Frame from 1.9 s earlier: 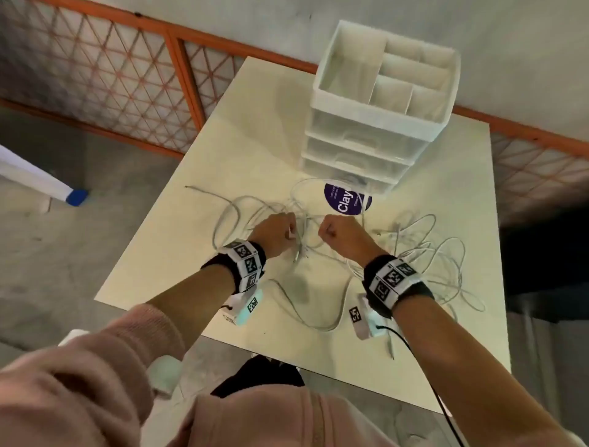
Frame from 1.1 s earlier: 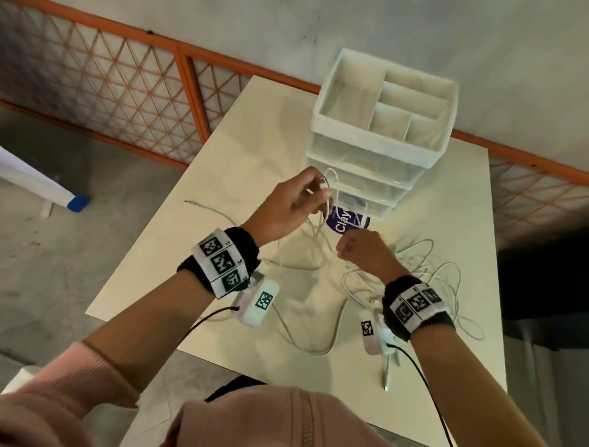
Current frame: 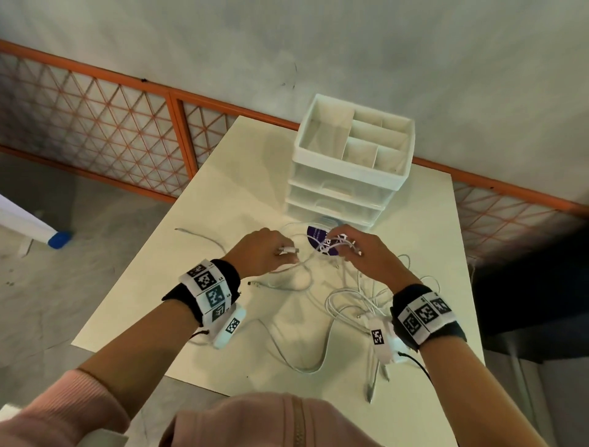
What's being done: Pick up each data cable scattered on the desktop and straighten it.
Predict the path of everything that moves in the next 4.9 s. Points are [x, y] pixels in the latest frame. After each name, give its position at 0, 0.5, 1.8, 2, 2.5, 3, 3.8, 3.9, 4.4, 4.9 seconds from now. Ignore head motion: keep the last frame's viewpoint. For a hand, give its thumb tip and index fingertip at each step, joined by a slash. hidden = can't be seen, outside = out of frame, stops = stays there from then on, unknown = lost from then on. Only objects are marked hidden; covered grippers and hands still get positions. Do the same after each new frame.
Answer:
bunch of white data cables: [315, 253] [321, 232] [317, 247] [322, 250] [316, 254] [288, 279] [276, 258] [275, 252] stops
left hand: [297, 257]/[288, 261] [310, 219]/[303, 231] [270, 190]/[266, 196] [266, 208]/[266, 201] [288, 243]/[273, 246] [261, 314]/[251, 315] [272, 222]/[266, 234] [273, 214]/[275, 230] [273, 203]/[290, 221] [274, 195]/[291, 217]
right hand: [337, 246]/[330, 241] [332, 234]/[339, 253] [371, 270]/[365, 279] [379, 234]/[371, 244] [355, 239]/[345, 261] [324, 298]/[314, 299] [274, 262]/[273, 262] [275, 265]/[276, 264] [275, 264]/[277, 262] [271, 269]/[266, 270]

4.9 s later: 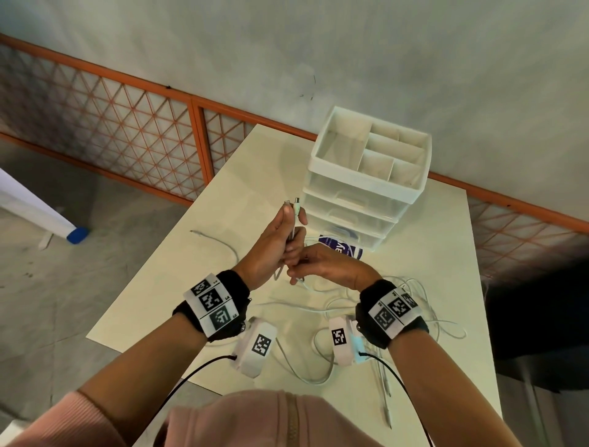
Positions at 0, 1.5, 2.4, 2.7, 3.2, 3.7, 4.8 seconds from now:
bunch of white data cables: [293, 258] [338, 262] [341, 259] [354, 267] [342, 232] [290, 255] [321, 261]
left hand: [291, 203]/[306, 225] [297, 226]/[292, 206] [272, 221]/[259, 204] [362, 250]/[365, 248] [313, 219]/[298, 227] [276, 241]/[271, 239] [341, 223]/[340, 245]
right hand: [284, 275]/[279, 276] [384, 219]/[390, 241] [400, 259]/[399, 269] [370, 238]/[365, 247] [373, 268]/[381, 279] [347, 273]/[342, 260] [357, 200]/[356, 205]

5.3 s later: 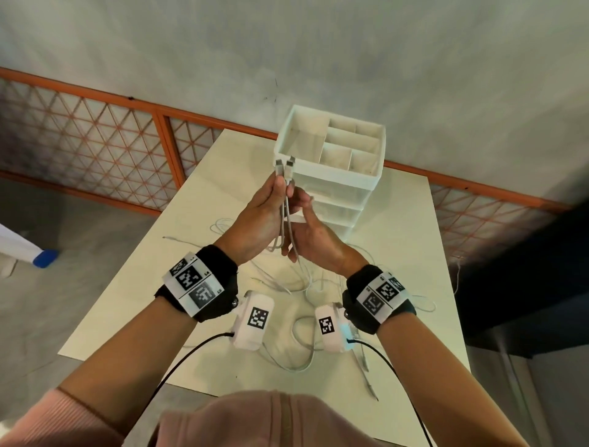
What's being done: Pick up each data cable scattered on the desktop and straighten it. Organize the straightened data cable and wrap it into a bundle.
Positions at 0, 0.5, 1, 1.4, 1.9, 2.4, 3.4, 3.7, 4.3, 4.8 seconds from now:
bunch of white data cables: [287, 235] [284, 241] [307, 222] [296, 205] [310, 226] [311, 197] [328, 231] [325, 203] [312, 221] [281, 231]
left hand: [282, 178]/[293, 198] [267, 175]/[249, 194] [281, 221]/[278, 228] [236, 204]/[229, 208] [312, 227]/[310, 223] [268, 187]/[275, 183] [316, 222]/[320, 228] [281, 176]/[280, 184] [257, 197]/[256, 207] [260, 223]/[254, 226]
right hand: [306, 197]/[268, 234] [323, 252]/[326, 247] [320, 236]/[340, 237] [354, 212]/[354, 230] [317, 199]/[316, 226] [332, 241]/[338, 244] [332, 219]/[329, 229] [356, 260]/[354, 271] [362, 260]/[374, 272] [330, 305]/[328, 292]

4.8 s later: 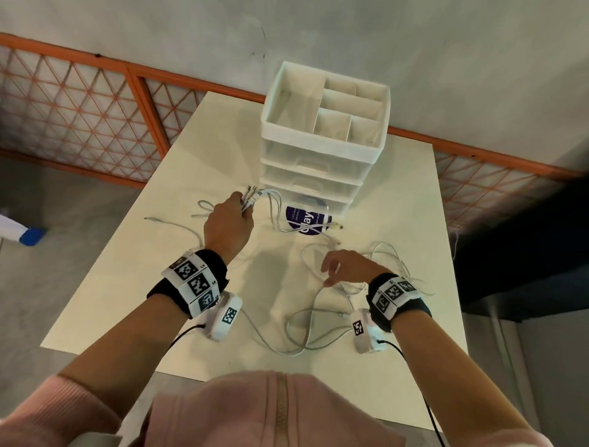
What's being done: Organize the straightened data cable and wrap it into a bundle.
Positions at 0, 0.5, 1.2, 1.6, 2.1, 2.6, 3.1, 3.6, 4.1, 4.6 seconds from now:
bunch of white data cables: [271, 212] [280, 210] [292, 216] [278, 218] [307, 211] [274, 209] [283, 209] [299, 223] [266, 214] [267, 217]
left hand: [248, 204]/[241, 207] [277, 206]/[259, 185] [313, 198]/[305, 216] [257, 142]/[261, 169] [333, 209]/[329, 192] [241, 139]/[243, 163] [305, 181]/[296, 153] [315, 226]/[312, 225] [266, 189]/[261, 180] [279, 203]/[261, 211]
right hand: [326, 287]/[324, 273] [346, 251]/[345, 249] [312, 162]/[317, 180] [321, 227]/[340, 259] [354, 209]/[350, 227] [364, 230]/[366, 245] [336, 215]/[330, 232] [327, 223]/[324, 230] [367, 244]/[363, 241] [386, 273]/[378, 268]

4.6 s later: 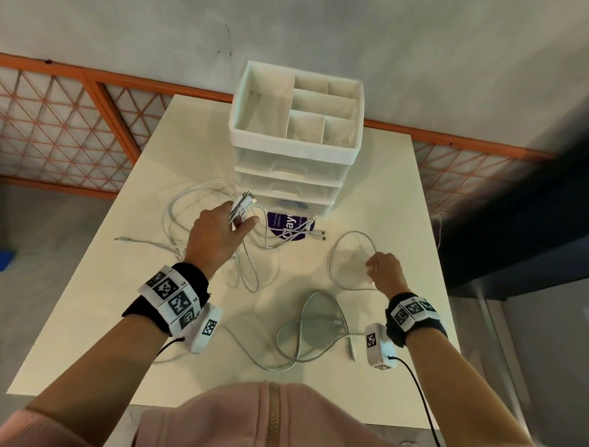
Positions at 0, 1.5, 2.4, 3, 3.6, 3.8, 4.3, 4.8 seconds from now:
bunch of white data cables: [244, 230] [262, 259] [255, 250] [289, 212] [296, 220] [302, 237] [309, 236] [298, 162]
left hand: [256, 215]/[237, 225] [279, 213]/[278, 232] [213, 161]/[210, 203] [249, 201]/[240, 202] [245, 228]/[220, 219] [270, 243]/[271, 200] [308, 207]/[303, 221] [231, 149]/[234, 157]
right hand: [373, 273]/[365, 268] [273, 263]/[279, 247] [304, 262]/[313, 251] [310, 235]/[336, 244] [366, 158]/[365, 188] [340, 179]/[355, 199] [303, 179]/[320, 204] [356, 215]/[378, 224]

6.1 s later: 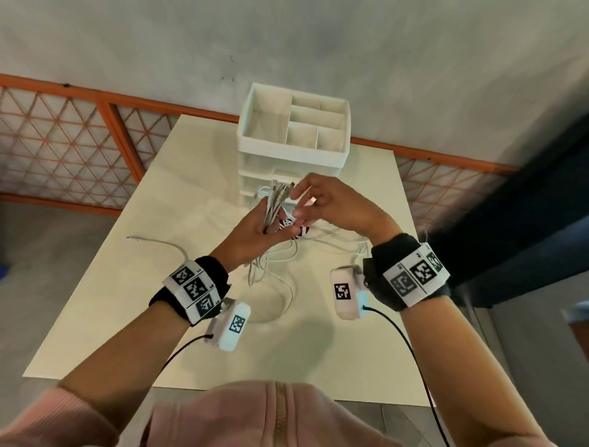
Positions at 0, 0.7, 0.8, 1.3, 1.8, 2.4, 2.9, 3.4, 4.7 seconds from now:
bunch of white data cables: [276, 240] [266, 226] [266, 220] [255, 228] [285, 189] [288, 161] [279, 257] [280, 251] [283, 252]
left hand: [295, 227]/[291, 212] [271, 171]/[281, 193] [264, 158]/[275, 182] [260, 187]/[240, 190] [268, 185]/[262, 194] [228, 195]/[217, 201] [251, 191]/[247, 211] [267, 187]/[272, 212] [281, 193]/[290, 211]
right hand: [295, 214]/[294, 202] [269, 216]/[279, 171] [257, 256]/[248, 214] [286, 236]/[294, 240] [283, 225]/[301, 235] [356, 188]/[371, 196] [324, 252]/[335, 252] [287, 180]/[287, 176] [291, 184]/[294, 178]

